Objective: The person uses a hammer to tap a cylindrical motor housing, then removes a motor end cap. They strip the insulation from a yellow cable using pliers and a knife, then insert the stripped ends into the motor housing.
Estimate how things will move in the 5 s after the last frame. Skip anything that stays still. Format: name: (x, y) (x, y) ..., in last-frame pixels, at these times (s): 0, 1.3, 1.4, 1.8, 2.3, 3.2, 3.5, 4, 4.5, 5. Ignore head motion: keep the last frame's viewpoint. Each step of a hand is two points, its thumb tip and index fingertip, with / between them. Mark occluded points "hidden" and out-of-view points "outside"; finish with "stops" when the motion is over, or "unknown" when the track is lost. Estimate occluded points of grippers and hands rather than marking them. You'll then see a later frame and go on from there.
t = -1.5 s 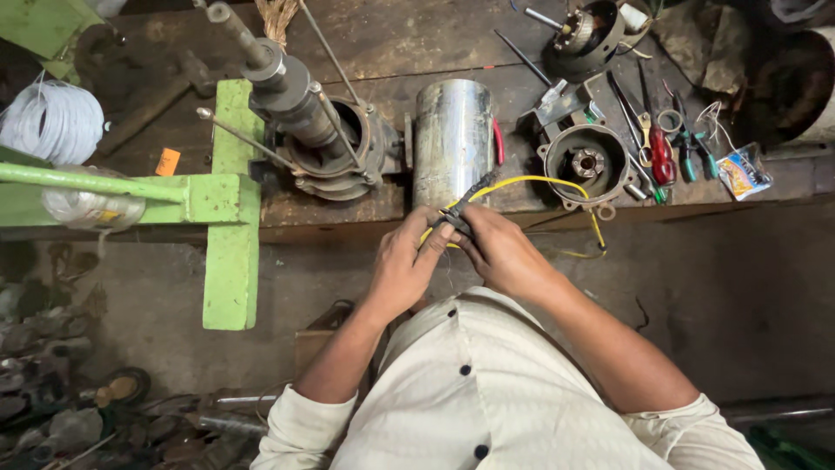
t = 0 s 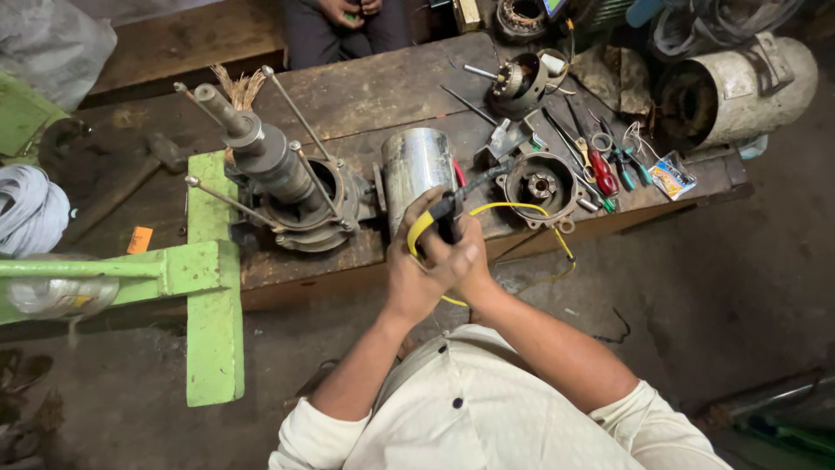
yellow cable: (502, 205) (468, 199) (466, 199) (461, 206) (448, 202) (457, 210) (468, 184) (534, 247) (514, 273) (504, 300)
small black rubber grommet: (571, 258) (571, 258) (571, 258) (571, 258) (553, 253) (556, 253) (549, 269) (533, 258) (517, 246) (533, 252)
left hand: (473, 255)/(436, 192) (357, 279)/(355, 280) (342, 278)/(340, 286) (321, 300)/(331, 314) (191, 389)/(219, 394) (203, 408)/(199, 391) (312, 352)/(291, 320) (541, 272)/(524, 273) (526, 315)/(518, 312) (475, 391)/(459, 383)
right hand: (414, 225)/(420, 232) (566, 184)/(583, 169) (579, 166)/(596, 147) (591, 173)/(595, 180) (545, 262)/(562, 255) (553, 250)/(561, 242) (556, 251)/(538, 258) (541, 252)/(527, 266) (513, 231)/(512, 238) (530, 232)/(525, 246)

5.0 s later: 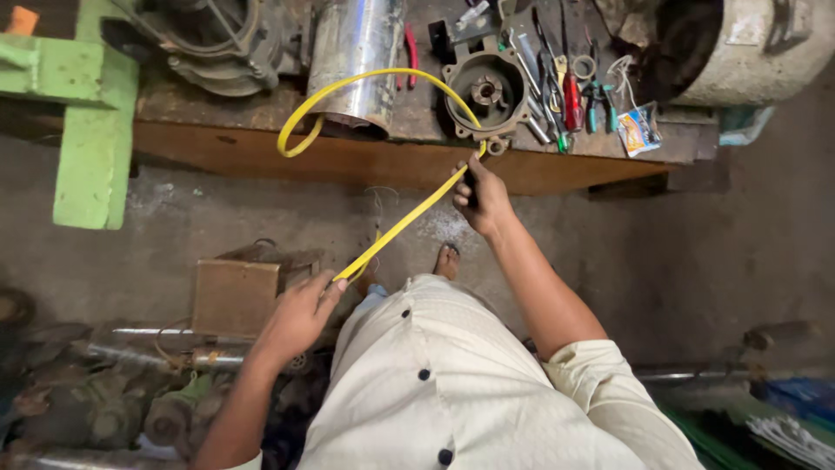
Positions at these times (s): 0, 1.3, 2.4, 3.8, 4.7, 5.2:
yellow cable: (415, 213) (479, 236) (491, 273) (395, 304) (367, 305) (439, 219)
small black rubber grommet: (468, 175) (318, 281) hidden hidden hidden hidden
left hand: (342, 286)/(335, 277) (280, 324)/(275, 297) (216, 317)/(204, 319) (176, 319)/(155, 306) (189, 327)/(205, 305) (170, 363)/(181, 347)
right hand: (474, 154)/(464, 168) (339, 289)/(333, 251) (270, 406)/(296, 354) (524, 349)/(527, 308) (379, 343)/(389, 311) outside

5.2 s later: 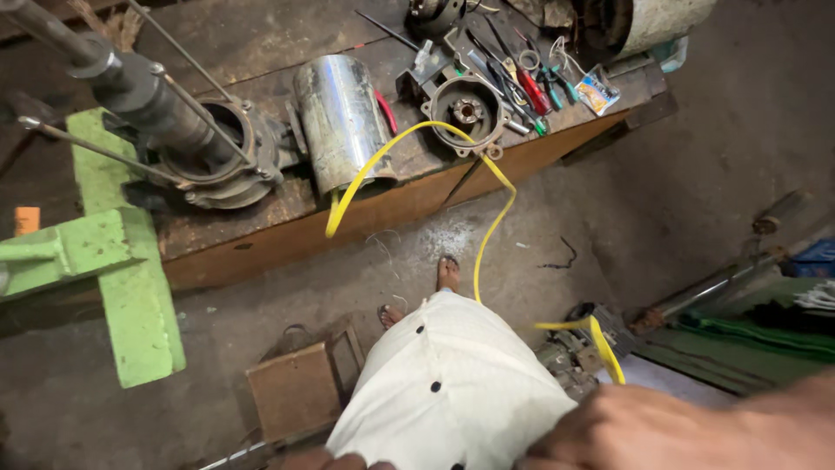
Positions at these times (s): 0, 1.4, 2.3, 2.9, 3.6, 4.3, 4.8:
yellow cable: (496, 225) (400, 151) (400, 151) (400, 151) (400, 151) (464, 134) (457, 142)
small black rubber grommet: hidden (467, 220) (425, 203) (377, 203) (420, 173) hidden hidden
left hand: (332, 458)/(334, 439) (461, 218)/(459, 211) (204, 181)/(186, 175) (197, 196)/(189, 187) (281, 212)/(280, 202) (453, 126)/(438, 96) (452, 132)/(443, 133)
right hand: outside (478, 233)/(480, 205) (413, 207)/(413, 200) (364, 204)/(366, 195) (408, 176)/(416, 154) (502, 182)/(512, 171) (511, 179)/(517, 182)

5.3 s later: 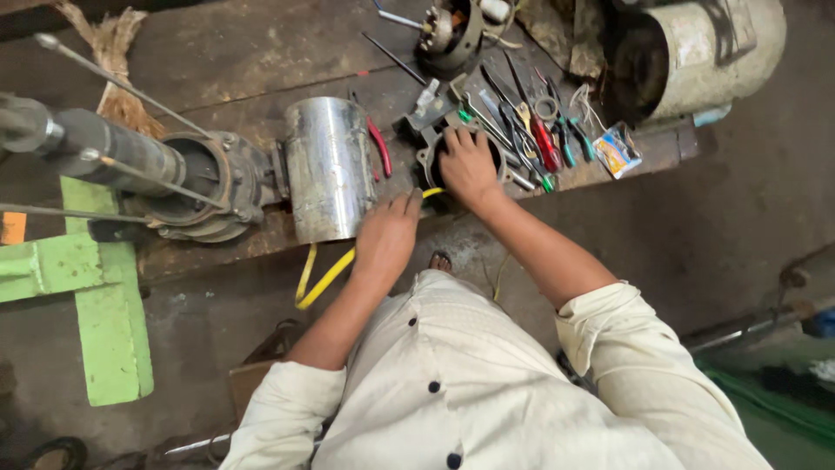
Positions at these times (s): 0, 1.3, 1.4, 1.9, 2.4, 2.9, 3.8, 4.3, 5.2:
yellow cable: (428, 193) (440, 189) (442, 188) (448, 196) (432, 168) (434, 169) (454, 185) stops
left hand: (409, 217)/(414, 191) (415, 193)/(416, 188) (416, 191)/(415, 186) (421, 191)/(425, 184) (396, 167)/(395, 162) (376, 148)/(373, 142) (425, 153)/(415, 137) (406, 140)/(401, 141) (435, 171)/(418, 152)
right hand: (446, 162)/(448, 155) (446, 143)/(454, 133) (471, 149)/(474, 137) (504, 255)/(511, 244) (482, 239)/(493, 245) (520, 285)/(521, 289) (534, 339)/(536, 351) (580, 347)/(582, 352) (519, 313)/(526, 305)

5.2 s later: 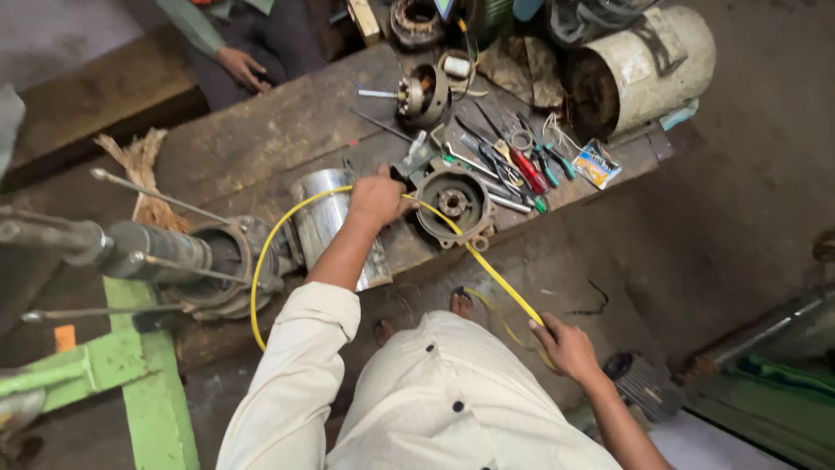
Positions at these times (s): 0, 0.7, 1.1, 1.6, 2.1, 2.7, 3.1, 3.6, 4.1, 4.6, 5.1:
yellow cable: (438, 214) (435, 219) (427, 217) (435, 223) (425, 217) (422, 223) (419, 207) (418, 212) (418, 210) (424, 216) (422, 219)
left hand: (416, 205)/(398, 192) (416, 206)/(380, 190) (401, 199)/(392, 191) (416, 207)/(406, 199) (409, 209)/(387, 204) (412, 217)/(385, 197) (402, 188)/(366, 180) (382, 185)/(364, 187) (385, 195)/(374, 183) (395, 197)/(391, 197) (395, 206)/(386, 206)
right hand: (527, 323)/(534, 314) (515, 308)/(513, 320) (527, 294)/(525, 318) (496, 304)/(493, 314) (501, 292)/(504, 287) (494, 271)/(498, 279) (469, 269)/(477, 285) (519, 297)/(518, 315) (513, 290)/(515, 310) (487, 287)/(494, 287) (483, 282)/(490, 282)

